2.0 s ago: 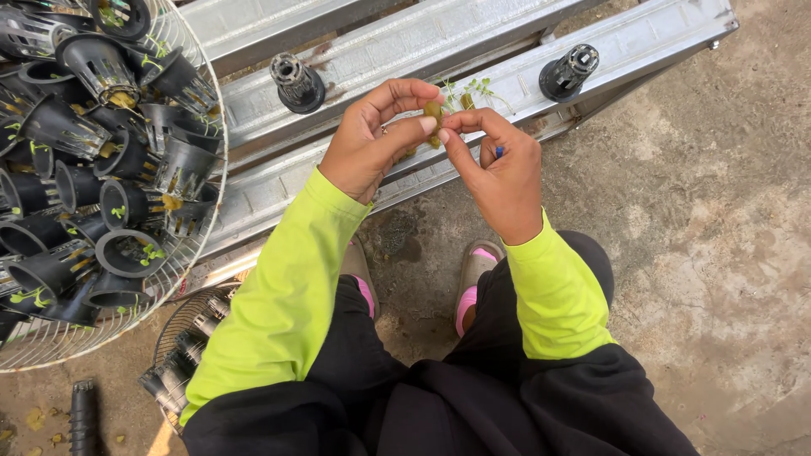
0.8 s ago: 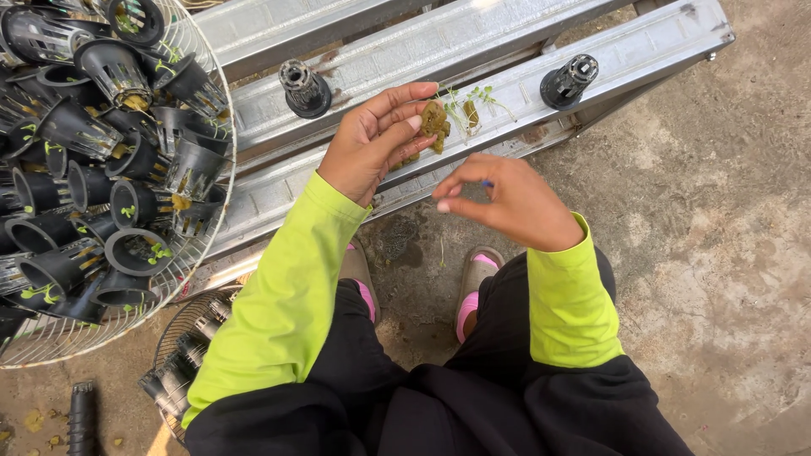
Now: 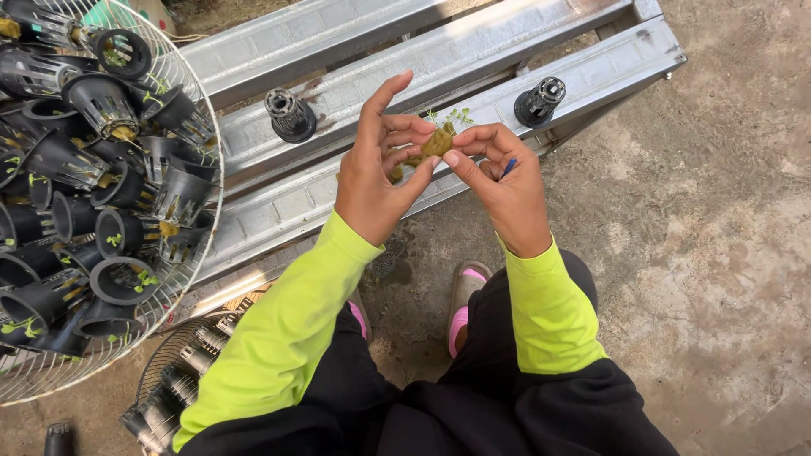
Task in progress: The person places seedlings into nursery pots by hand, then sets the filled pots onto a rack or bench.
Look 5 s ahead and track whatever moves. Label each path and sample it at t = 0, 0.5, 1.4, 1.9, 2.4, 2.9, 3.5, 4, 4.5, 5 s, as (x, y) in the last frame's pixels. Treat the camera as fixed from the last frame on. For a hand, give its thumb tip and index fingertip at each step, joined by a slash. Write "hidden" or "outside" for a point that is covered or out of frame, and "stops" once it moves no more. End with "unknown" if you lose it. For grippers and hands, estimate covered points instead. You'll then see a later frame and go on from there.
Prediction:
olive-brown rockwool plug: (438, 142) (448, 150) (439, 155) (436, 149) (437, 144) (432, 144) (436, 143) (435, 147) (431, 156) (433, 159)
left hand: (439, 163)/(403, 77) (440, 161)/(394, 77) (426, 161)/(393, 96) (421, 153)/(396, 99) (418, 154)/(395, 102) (419, 156)/(386, 95) (423, 152)/(373, 81) (433, 156)/(382, 84) (440, 166)/(387, 88) (432, 166)/(376, 85)

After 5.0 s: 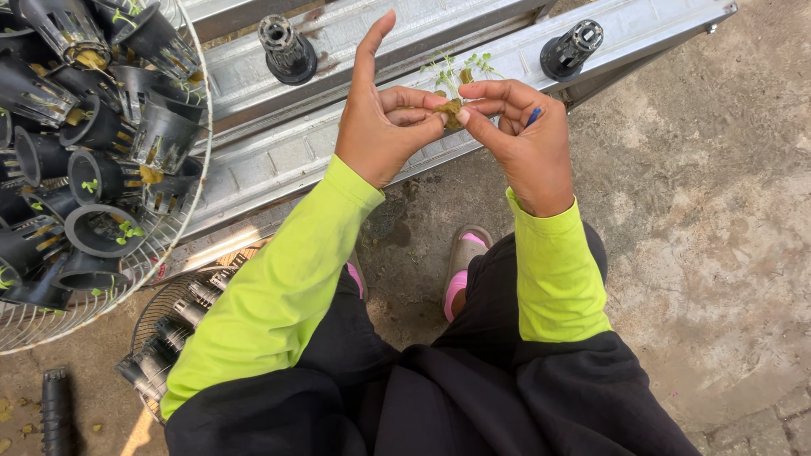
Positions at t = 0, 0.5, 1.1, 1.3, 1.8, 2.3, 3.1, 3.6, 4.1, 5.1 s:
olive-brown rockwool plug: (451, 114) (449, 114) (429, 129) (428, 145) (421, 139) (431, 137) hidden hidden hidden (388, 38)
small blue stick: (532, 117) (520, 125) (482, 146) (480, 164) (514, 35) (504, 38) (491, 46) (500, 43) (543, 38) (491, 43)
thin green seedling: (446, 73) (446, 73) (446, 73) (446, 73) (446, 73) (446, 73) hidden hidden hidden (445, 16)
left hand: (450, 122)/(390, 20) (442, 110)/(386, 19) (432, 136)/(397, 60) (423, 144)/(409, 85) (405, 129)/(413, 106) (417, 130)/(428, 103) (442, 50)/(457, 42) (428, 59)/(436, 55) (429, 53)/(462, 26) (417, 38)/(426, 21)
right hand: (462, 117)/(464, 93) (455, 118)/(457, 96) (435, 137)/(441, 113) (423, 166)/(436, 130) (490, 32)/(490, 20) (472, 44)/(476, 31) (491, 39)/(498, 34) (506, 27)/(514, 27) (531, 26)/(536, 24) (436, 36)/(428, 39)

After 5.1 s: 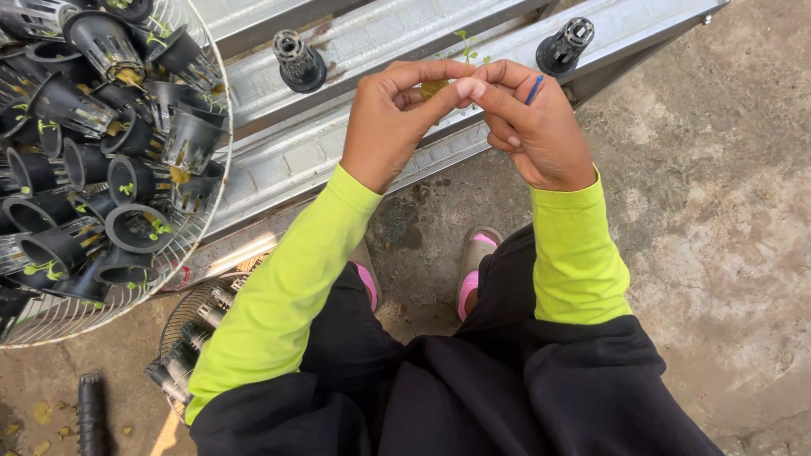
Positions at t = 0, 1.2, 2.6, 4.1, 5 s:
olive-brown rockwool plug: (435, 89) hidden (418, 101) (447, 98) (440, 93)
small blue stick: (533, 90) (519, 103) (520, 124) (528, 129) (513, 131)
thin green seedling: (468, 53) (440, 59) (453, 79) (444, 82) (435, 81)
left hand: (464, 88)/(470, 72) (433, 77)/(435, 65) (440, 100)/(448, 87) (439, 105)/(435, 64) (435, 101)/(438, 71)
right hand: (481, 85)/(471, 87) (460, 103)/(454, 93) (451, 115)/(464, 106) (463, 109)/(466, 97) (453, 113)/(453, 101)

